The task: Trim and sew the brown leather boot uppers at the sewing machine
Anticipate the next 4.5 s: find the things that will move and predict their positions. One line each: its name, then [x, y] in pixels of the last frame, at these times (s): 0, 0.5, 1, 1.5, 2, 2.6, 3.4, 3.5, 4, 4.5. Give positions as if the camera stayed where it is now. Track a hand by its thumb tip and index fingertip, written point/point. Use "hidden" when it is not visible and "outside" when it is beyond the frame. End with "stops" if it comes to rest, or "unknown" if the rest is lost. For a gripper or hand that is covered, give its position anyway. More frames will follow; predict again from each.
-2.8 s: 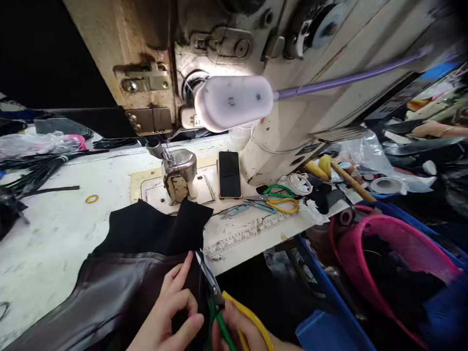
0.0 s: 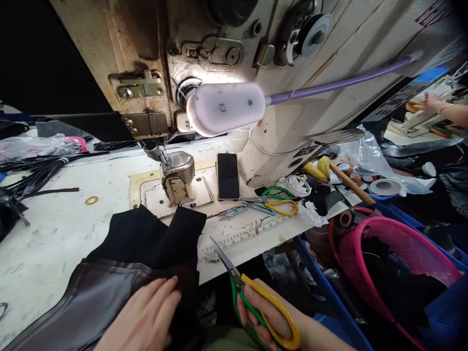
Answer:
scissors with green and yellow handles: [238, 279] [244, 260] [227, 248] [223, 246] [206, 251] [208, 255] [217, 263] [215, 264] [206, 269] [199, 267]
brown leather boot upper with black lining: hidden [142, 296] [141, 292] [132, 294] [122, 298] [113, 310] [116, 318] [115, 321] [112, 324] [107, 327]
right hand: [241, 282]/[242, 321] [258, 266]/[258, 258] [245, 246]/[245, 241] [235, 238]/[236, 237] [217, 249]/[217, 242] [219, 252]/[217, 247] [229, 260]/[226, 259] [227, 259]/[224, 258] [222, 269]/[218, 266] [217, 268]/[216, 267]

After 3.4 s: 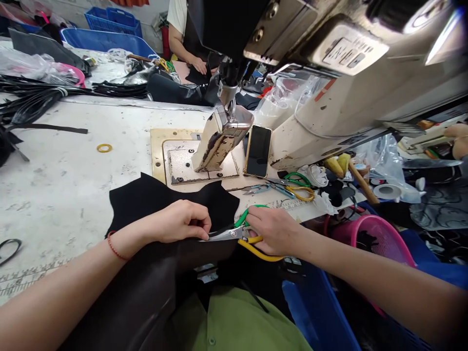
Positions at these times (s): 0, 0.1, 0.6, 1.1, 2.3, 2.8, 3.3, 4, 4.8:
scissors with green and yellow handles: [242, 232] [241, 232] [232, 236] [228, 233] [248, 237] [243, 231] [239, 234] [240, 246] [237, 250]
brown leather boot upper with black lining: [154, 268] [152, 271] [150, 274] [146, 276] [149, 264] [150, 259] [154, 259] [156, 258] [158, 259]
thin brown leather strip: hidden hidden hidden hidden [213, 211] [213, 205] [212, 201] [216, 206] [216, 206]
left hand: [209, 235]/[203, 237] [209, 236]/[203, 237] [210, 234]/[201, 234] [208, 231]/[200, 230] [207, 219]/[198, 219] [206, 213]/[197, 216] [202, 208]/[198, 214] [207, 214]/[200, 217] [206, 214]/[201, 217]
right hand: [256, 231]/[253, 230] [254, 230]/[251, 229] [249, 238]/[246, 234] [250, 236]/[247, 235] [267, 233]/[262, 231] [261, 224]/[256, 225] [257, 229]/[251, 228] [263, 247]/[255, 243] [257, 252]/[253, 251]

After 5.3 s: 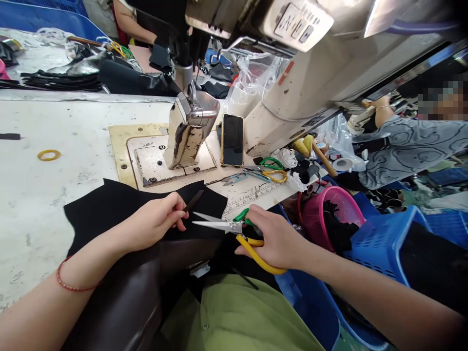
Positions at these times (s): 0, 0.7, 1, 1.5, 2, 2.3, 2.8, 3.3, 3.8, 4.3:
scissors with green and yellow handles: [237, 227] [206, 221] [200, 223] [193, 214] [182, 232] [174, 236] [173, 236] [155, 240] [147, 243] [150, 233]
brown leather boot upper with black lining: [137, 268] [110, 281] [109, 285] [109, 280] [106, 284] [101, 291] [103, 303] [75, 326] [69, 320] [62, 324]
thin brown leather strip: [193, 201] [183, 200] [186, 202] [188, 200] [186, 197] [160, 195] [160, 206] [145, 215] [177, 222] [177, 222]
left hand: [184, 211]/[179, 216] [171, 209]/[166, 212] [171, 211]/[166, 213] [172, 211]/[167, 213] [169, 205]/[165, 209] [153, 212]/[142, 208] [141, 254]/[133, 254] [129, 241]/[118, 241] [80, 211]/[80, 214] [53, 287]/[84, 258]
right hand: [237, 244]/[247, 232] [224, 223]/[223, 218] [228, 211]/[215, 210] [214, 203]/[211, 203] [203, 223]/[193, 215] [196, 227]/[189, 222] [200, 230]/[192, 227] [179, 240]/[173, 231] [176, 241]/[169, 235] [182, 229]/[171, 229]

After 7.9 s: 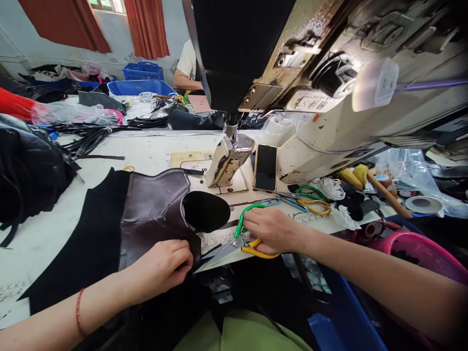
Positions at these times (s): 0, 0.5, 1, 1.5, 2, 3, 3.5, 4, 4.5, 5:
scissors with green and yellow handles: [238, 244] [230, 246] [237, 249] [233, 251] [221, 265] [201, 256] [192, 254] [187, 249] [186, 252] [185, 259]
brown leather boot upper with black lining: [150, 219] [152, 217] [153, 210] [151, 210] [149, 213] [137, 210] [144, 227] [137, 228] [136, 232] [136, 234]
left hand: [187, 260]/[187, 271] [183, 260]/[185, 270] [196, 259]/[196, 266] [199, 258]/[196, 265] [195, 248]/[189, 256] [164, 239]/[162, 240] [130, 286]/[127, 269] [118, 285]/[113, 266] [120, 294]/[113, 267] [126, 300]/[121, 266]
right hand: [254, 236]/[251, 232] [246, 239]/[243, 237] [250, 240]/[250, 241] [247, 244]/[245, 243] [240, 259]/[236, 258] [218, 251]/[214, 245] [214, 253]/[215, 248] [210, 241]/[204, 240] [209, 242]/[202, 239] [208, 250]/[203, 247]

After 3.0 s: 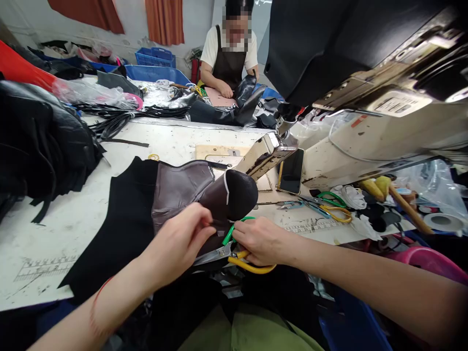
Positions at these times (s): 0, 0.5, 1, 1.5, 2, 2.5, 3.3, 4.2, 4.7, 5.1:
scissors with green and yellow handles: [227, 252] [227, 249] [219, 244] [220, 247] [220, 254] [219, 258] [228, 253] [226, 257] [223, 260] [230, 245]
brown leather boot upper with black lining: [179, 200] [179, 218] [175, 219] [177, 222] [179, 224] [183, 222] [183, 223] [182, 222] [184, 223] [180, 217]
left hand: [208, 232]/[204, 233] [174, 276]/[160, 258] [165, 274]/[150, 254] [171, 284]/[152, 255] [182, 291]/[160, 255] [176, 289]/[143, 256] [181, 295]/[128, 265] [173, 294]/[136, 259] [180, 293]/[135, 256] [173, 286]/[157, 271]
right hand: [246, 249]/[241, 243] [251, 251]/[252, 246] [243, 238]/[237, 237] [244, 240]/[238, 235] [244, 247]/[239, 244] [247, 254]/[237, 250] [244, 245]/[246, 251] [248, 244]/[245, 248] [245, 246]/[244, 255] [247, 243]/[246, 242]

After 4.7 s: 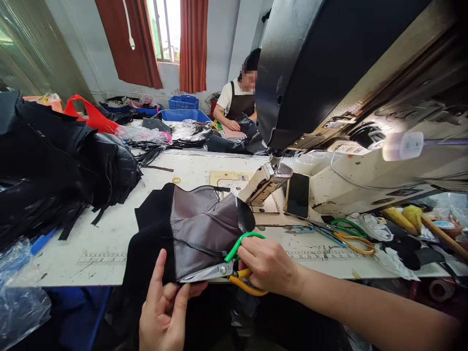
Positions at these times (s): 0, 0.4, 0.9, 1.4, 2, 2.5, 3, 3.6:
scissors with green and yellow handles: [227, 269] [234, 257] [237, 269] [238, 263] [233, 263] [274, 227] [202, 190] [250, 231]
brown leather boot upper with black lining: [197, 229] [194, 227] [194, 226] [196, 225] [195, 227] [168, 237] [157, 222] [196, 241]
left hand: [191, 278]/[160, 251] [185, 281]/[173, 270] [194, 273]/[175, 263] [195, 271]/[176, 259] [198, 270]/[179, 256] [128, 266]/[145, 249] [155, 259]/[170, 238] [145, 252]/[147, 267]
right hand: [247, 259]/[246, 267] [249, 256]/[249, 255] [259, 271]/[253, 270] [259, 263]/[253, 260] [255, 255]/[249, 258] [258, 228]/[261, 215] [200, 206]/[207, 194] [250, 245]/[253, 242]

